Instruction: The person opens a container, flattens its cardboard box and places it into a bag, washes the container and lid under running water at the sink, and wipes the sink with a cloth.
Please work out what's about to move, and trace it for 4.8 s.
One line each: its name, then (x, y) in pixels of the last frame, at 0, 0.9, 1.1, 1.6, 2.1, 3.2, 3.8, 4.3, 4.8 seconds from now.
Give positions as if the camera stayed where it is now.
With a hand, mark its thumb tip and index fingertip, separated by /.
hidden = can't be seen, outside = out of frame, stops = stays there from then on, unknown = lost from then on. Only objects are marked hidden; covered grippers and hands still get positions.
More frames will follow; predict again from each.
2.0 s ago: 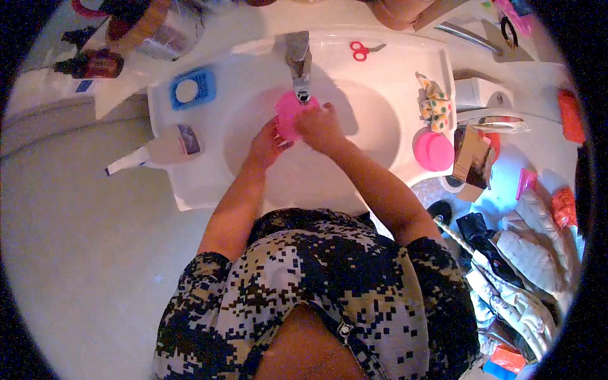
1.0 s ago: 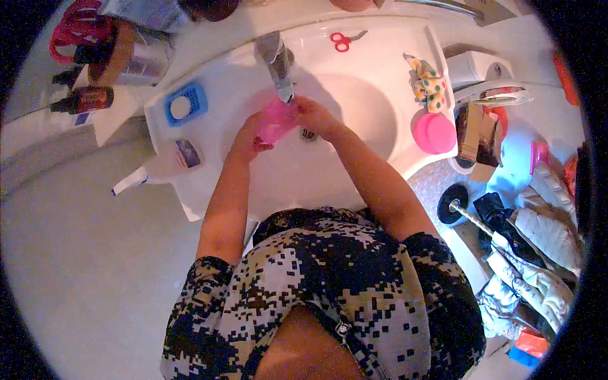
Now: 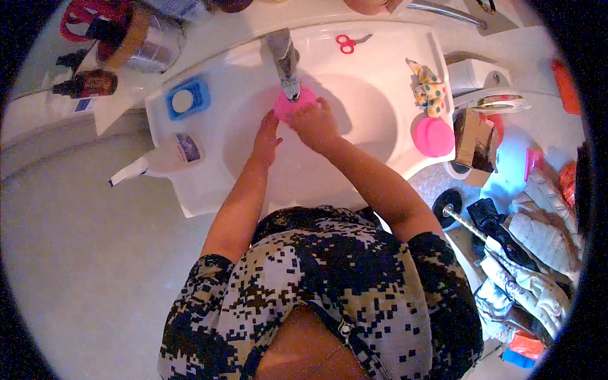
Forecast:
pink plastic cup: (294, 104) (280, 118) (293, 109) (292, 121) (292, 127) (295, 134) (298, 118) (306, 114) (292, 112)
polka-dot cloth: (428, 90) (428, 90) (428, 90) (428, 90) (428, 90) (428, 90) (387, 83) (337, 79) (306, 69)
left hand: (276, 119)/(272, 112) (261, 110)/(283, 106) (269, 110)/(283, 113) (282, 113)/(288, 110) (278, 113)/(284, 111) (300, 129)/(297, 114) (289, 115)/(297, 113) (302, 110)/(308, 101) (284, 95)/(304, 91)
right hand: (294, 121)/(291, 115) (294, 124)/(290, 113) (292, 117)/(293, 114) (286, 115)/(292, 111) (291, 116)/(295, 109) (289, 121)/(292, 109) (377, 90)/(387, 72) (343, 76)/(342, 66) (298, 83)/(300, 69)

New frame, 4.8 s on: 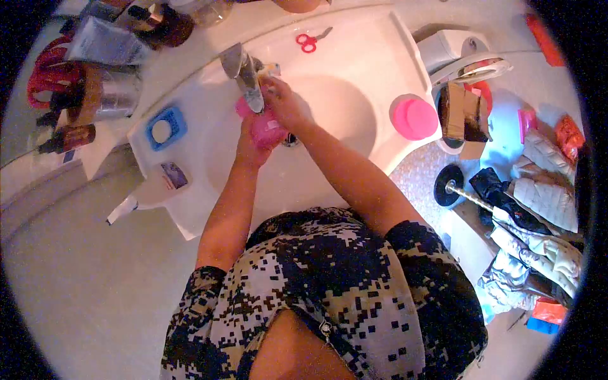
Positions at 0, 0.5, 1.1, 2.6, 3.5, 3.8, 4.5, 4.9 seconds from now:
pink plastic cup: (263, 123) (276, 117) (265, 129) (264, 127) (267, 129) (264, 120) (265, 127) (273, 120)
polka-dot cloth: (270, 78) (290, 91) (288, 100) (286, 117) (269, 122) (268, 127) (280, 122) (294, 123)
left hand: (252, 109)/(272, 100) (281, 114)/(276, 106) (273, 125)/(263, 111) (242, 116)/(267, 103) (249, 113)/(270, 106) (246, 111)/(265, 100) (254, 111)/(277, 106) (270, 114)/(278, 106)
right hand: (263, 94)/(264, 79) (277, 108)/(285, 91) (268, 105)/(266, 95) (280, 112)/(278, 110) (280, 136)/(275, 124) (274, 142)/(268, 131) (276, 134)/(276, 123) (288, 118)/(285, 111)

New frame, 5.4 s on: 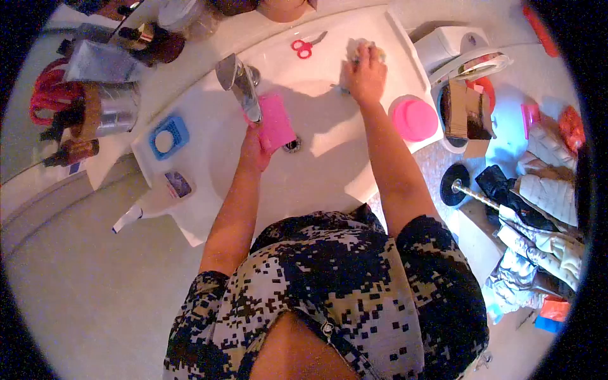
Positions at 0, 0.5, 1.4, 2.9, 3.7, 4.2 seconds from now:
pink plastic cup: (274, 123) (266, 126) (280, 134) (268, 147) (260, 126) (264, 119)
polka-dot cloth: (363, 57) (367, 51) (381, 93) stops
small pink bowl-shaped container: (415, 120) (415, 120) (402, 123) (363, 47) (259, 119) (262, 118)
left hand: (258, 117)/(268, 110) (253, 123)/(261, 119) (269, 132)/(275, 126) (270, 151)/(261, 131) (274, 133)/(251, 109) (239, 137)/(247, 128)
right hand: (347, 62)/(359, 44) (362, 50)/(373, 35) (390, 142)/(404, 105) (376, 44)/(375, 39) (260, 138)/(266, 103) (269, 142)/(266, 117)

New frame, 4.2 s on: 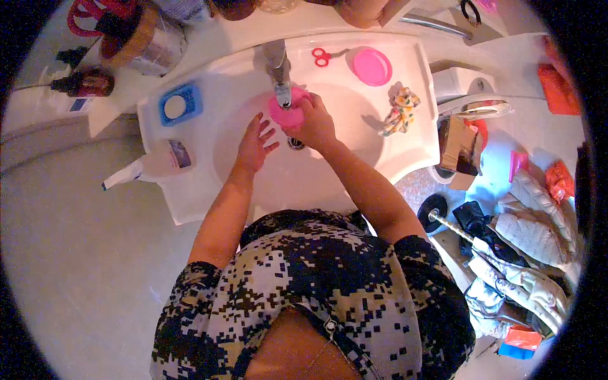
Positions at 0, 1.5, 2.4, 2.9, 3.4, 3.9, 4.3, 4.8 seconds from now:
pink plastic cup: (288, 108) (277, 123) (284, 111) (280, 120) (272, 115) (296, 118) (289, 128) (268, 151)
small pink bowl-shaped container: (286, 107) (275, 118) (283, 108) hidden hidden hidden hidden hidden
left hand: (256, 120)/(262, 115) (253, 123)/(267, 118) (269, 109)/(278, 107) (260, 105)/(278, 110) (272, 119)/(259, 104) (300, 119)/(294, 92) (289, 127)/(281, 102) (273, 157)/(250, 131)
right hand: (286, 132)/(291, 107) (272, 141)/(281, 99) (275, 127)/(296, 88) (292, 131)/(292, 92) (273, 85)/(267, 61) (275, 84)/(269, 62) (281, 117)/(277, 85) (383, 131)/(389, 112)

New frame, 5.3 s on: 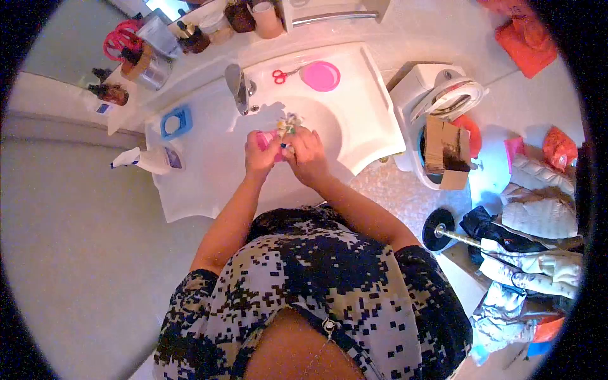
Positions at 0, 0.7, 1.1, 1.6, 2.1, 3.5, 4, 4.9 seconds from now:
pink plastic cup: (272, 146) (286, 116) (285, 122) (286, 114) (285, 119) (265, 141) (252, 151) (264, 147)
polka-dot cloth: (288, 128) (292, 155) (319, 124) (318, 108) (326, 96) (368, 93) (368, 108) (368, 108)
flat round pink lid: (320, 76) (320, 76) (320, 76) (320, 76) (320, 76) (320, 76) (320, 73) (298, 108)
left hand: (277, 139)/(264, 134) (275, 118)/(260, 106) (292, 138)/(266, 121) (278, 120)/(269, 116) (288, 119)/(282, 101) (270, 154)/(263, 132) (264, 172)/(238, 141) (269, 166)/(256, 135)
right hand: (286, 149)/(287, 137) (304, 136)/(286, 140) (315, 113)/(309, 107) (303, 103)/(312, 97) (302, 101)/(311, 84) (361, 99)/(363, 92) (314, 85)/(317, 80) (310, 122)/(310, 119)

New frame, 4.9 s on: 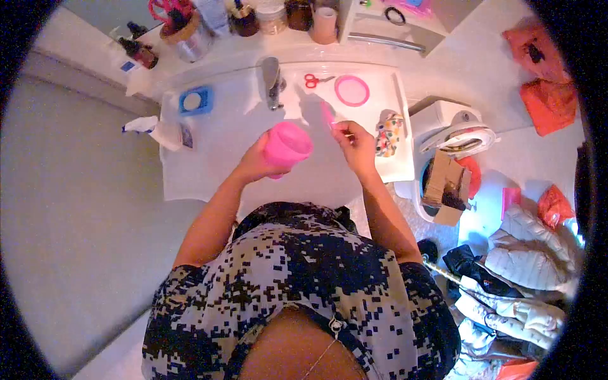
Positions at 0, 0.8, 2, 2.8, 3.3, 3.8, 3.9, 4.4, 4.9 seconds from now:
pink plastic cup: (287, 147) (286, 145) (293, 149) (246, 141) (273, 131) (279, 126) (275, 127) (264, 118) (281, 128)
flat round pink lid: (329, 118) (281, 145) (301, 147) (293, 153) (248, 81) (275, 114) (284, 116) (292, 109) (263, 87)
left hand: (289, 167)/(281, 134) (296, 165)/(280, 122) (293, 170)/(285, 121) (254, 149)/(240, 131) (277, 136)/(278, 124) (278, 117)/(290, 121) (275, 124)/(287, 121) (267, 132)/(253, 108) (283, 130)/(289, 121)
right hand: (337, 135)/(338, 132) (315, 169)/(313, 163) (330, 150)/(322, 102) (316, 135)/(308, 125) (267, 63)/(262, 71) (307, 113)/(305, 113) (314, 116)/(313, 115) (323, 107)/(320, 108) (301, 85)/(302, 82)

